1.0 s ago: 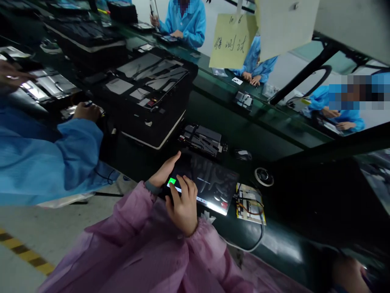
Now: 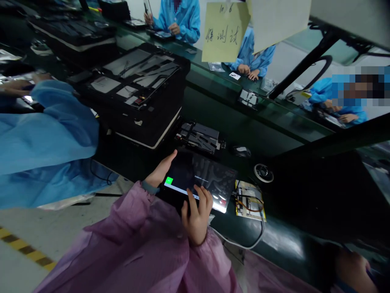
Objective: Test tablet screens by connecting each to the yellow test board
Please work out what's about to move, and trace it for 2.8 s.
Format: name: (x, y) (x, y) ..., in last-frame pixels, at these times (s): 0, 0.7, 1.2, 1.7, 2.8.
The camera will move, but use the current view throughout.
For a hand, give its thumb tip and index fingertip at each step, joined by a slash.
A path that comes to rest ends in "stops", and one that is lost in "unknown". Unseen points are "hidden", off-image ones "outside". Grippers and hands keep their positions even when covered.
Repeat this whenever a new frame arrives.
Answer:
black tablet screen: (200, 181) (195, 179) (191, 178) hidden (196, 179)
right hand: (187, 202)/(185, 189) (199, 183)/(196, 169) (185, 148)/(183, 149) (258, 238)/(256, 238) (235, 181)/(234, 182)

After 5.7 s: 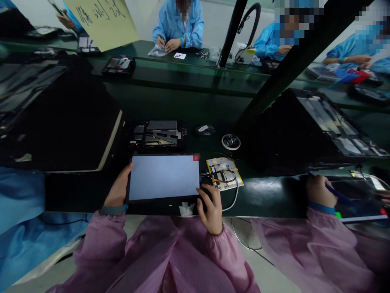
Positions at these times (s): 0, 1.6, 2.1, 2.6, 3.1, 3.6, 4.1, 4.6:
right hand: (202, 199)/(198, 189) (259, 175)/(256, 179) (230, 168)/(220, 163) (232, 172)/(227, 174) (228, 182)/(223, 183) (229, 187)/(227, 191) (247, 172)/(236, 182) (213, 174)/(213, 172)

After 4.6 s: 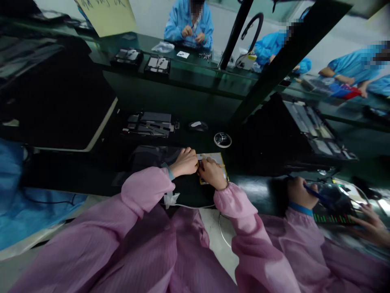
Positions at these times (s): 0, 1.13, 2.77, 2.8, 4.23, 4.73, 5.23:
black tablet screen: (155, 161) (159, 166) (184, 97) (182, 97) (148, 88) stops
black tablet screen: (149, 125) (149, 125) (159, 125) (160, 125) (165, 154) (167, 151) (170, 161)
left hand: (197, 164)/(195, 165) (124, 163)/(127, 157) (157, 113)/(155, 109) (158, 113)/(155, 109) (138, 174)/(136, 160) (104, 152)/(118, 150) (129, 138)/(132, 135)
right hand: (201, 166)/(202, 165) (182, 159)/(184, 151) (198, 91)/(198, 96) (198, 91)/(198, 96) (188, 159)/(191, 159) unknown

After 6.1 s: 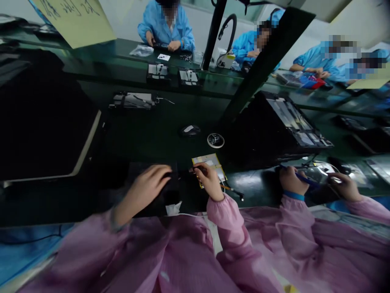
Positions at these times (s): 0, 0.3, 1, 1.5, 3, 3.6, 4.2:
black tablet screen: (154, 186) (153, 178) stops
left hand: (165, 180)/(170, 171) (198, 173)/(201, 173) (192, 176)/(192, 178) (193, 177)/(192, 178) (205, 181)/(206, 182) (200, 179)/(201, 183) (192, 179)/(192, 180)
right hand: (195, 169)/(193, 167) (203, 174)/(201, 169) (206, 177)/(200, 172) (206, 178)/(200, 172) (234, 185)/(231, 180) (212, 190)/(214, 188) (197, 178)/(193, 179)

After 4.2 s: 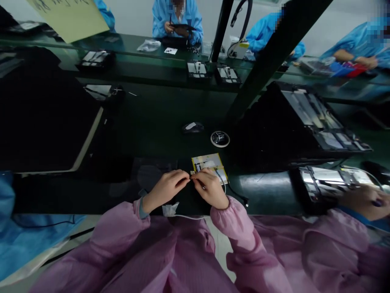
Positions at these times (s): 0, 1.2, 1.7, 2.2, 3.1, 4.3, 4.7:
black tablet screen: (152, 175) (152, 175) (152, 175) (152, 175) (152, 175) (141, 182) (130, 183)
left hand: (188, 180)/(189, 181) (188, 179)/(189, 180) (188, 179)/(190, 177) (188, 180)/(188, 183) (186, 184)/(186, 189) unknown
right hand: (195, 179)/(190, 180) (195, 180)/(190, 181) (194, 180)/(189, 181) (193, 180)/(191, 185) (213, 167)/(209, 163) (139, 214)/(142, 197) (147, 201)/(144, 188)

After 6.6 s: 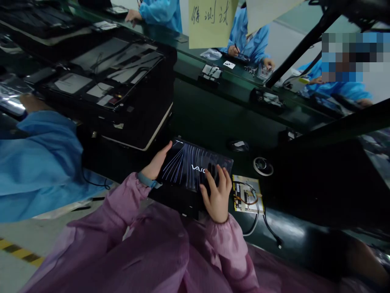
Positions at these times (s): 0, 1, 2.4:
left hand: (172, 143)/(183, 150) (172, 143)/(186, 149) (179, 158)/(182, 156)
right hand: (203, 184)/(205, 171) (183, 141)/(187, 138) (281, 254)/(278, 255)

